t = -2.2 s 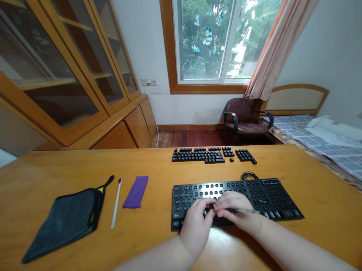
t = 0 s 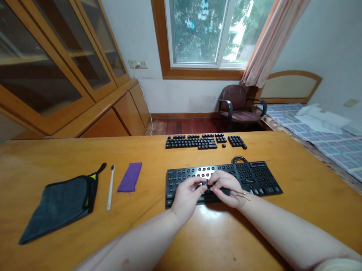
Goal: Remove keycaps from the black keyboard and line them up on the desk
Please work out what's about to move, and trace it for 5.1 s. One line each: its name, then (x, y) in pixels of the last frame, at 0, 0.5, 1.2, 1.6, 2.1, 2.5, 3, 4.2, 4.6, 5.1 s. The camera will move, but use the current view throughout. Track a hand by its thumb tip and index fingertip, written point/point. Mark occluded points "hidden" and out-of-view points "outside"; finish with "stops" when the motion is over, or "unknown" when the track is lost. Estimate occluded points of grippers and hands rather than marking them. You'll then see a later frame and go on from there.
keycap puller: (228, 192) (218, 186) (213, 154) (196, 145) (199, 144) (201, 142) (203, 141) (218, 178) (210, 178) (211, 194)
black keycap: (205, 184) (205, 182) (203, 155) (193, 149) stops
left hand: (206, 187)/(206, 181) (205, 184)/(206, 179) (203, 187)/(201, 174) (204, 187)/(205, 178) (205, 189)/(206, 179) (205, 189)/(206, 179) (205, 189)/(206, 179) (222, 220)/(219, 194) (221, 223)/(220, 194) (219, 216)/(215, 195)
right hand: (216, 190)/(214, 194) (216, 185)/(209, 186) (204, 159)/(203, 153) (194, 153)/(193, 150) (195, 154)/(196, 150) (197, 151)/(198, 148) (198, 150)/(198, 148) (218, 170)/(211, 179) (206, 181)/(206, 186) (201, 199)/(207, 196)

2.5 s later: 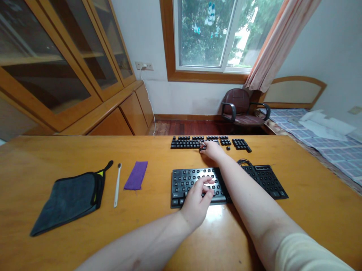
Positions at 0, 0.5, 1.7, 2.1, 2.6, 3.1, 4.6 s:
keycap puller: (206, 144) (207, 143) (224, 179) (215, 180) (216, 195) (217, 192) (221, 178)
left hand: (211, 191)/(212, 181) (210, 190)/(212, 181) (227, 222)/(224, 195) (225, 225)/(225, 196) (223, 218)/(220, 197) (224, 219)/(221, 195) (209, 188)/(209, 183)
right hand: (201, 152)/(202, 149) (202, 152)/(202, 149) (224, 171)/(216, 180) (212, 182)/(211, 188) (206, 200)/(212, 197) (209, 193)/(211, 193) (212, 181)/(211, 185)

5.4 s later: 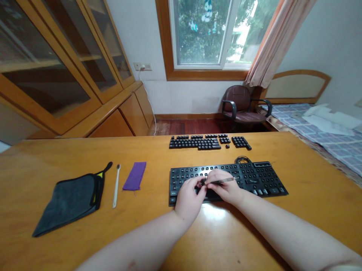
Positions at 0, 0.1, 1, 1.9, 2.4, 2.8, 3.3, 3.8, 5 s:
keycap puller: (219, 181) (221, 182) (218, 182) (210, 129) (195, 147) (196, 147) (198, 145) (198, 145) hidden
black keycap: (202, 182) (202, 181) (203, 180) (200, 127) (191, 150) (192, 150) (194, 150) stops
left hand: (204, 186)/(206, 179) (203, 185)/(204, 176) (199, 181)/(201, 172) (205, 186)/(207, 176) (207, 189)/(209, 178) (207, 190)/(209, 179) (207, 190)/(209, 179) (207, 190)/(209, 179) (211, 196)/(214, 184)
right hand: (209, 186)/(205, 185) (209, 187)/(205, 185) (208, 182)/(205, 177) (200, 131)/(202, 128) (194, 151)/(194, 148) stops

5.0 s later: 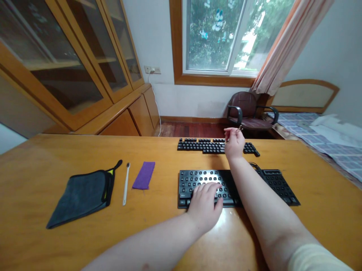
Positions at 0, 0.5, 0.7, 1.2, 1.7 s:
keycap puller: hidden (242, 160) (253, 143) (246, 147) (242, 149)
left hand: (220, 200)/(223, 188) (231, 217)/(230, 196) (230, 217)/(229, 195) unknown

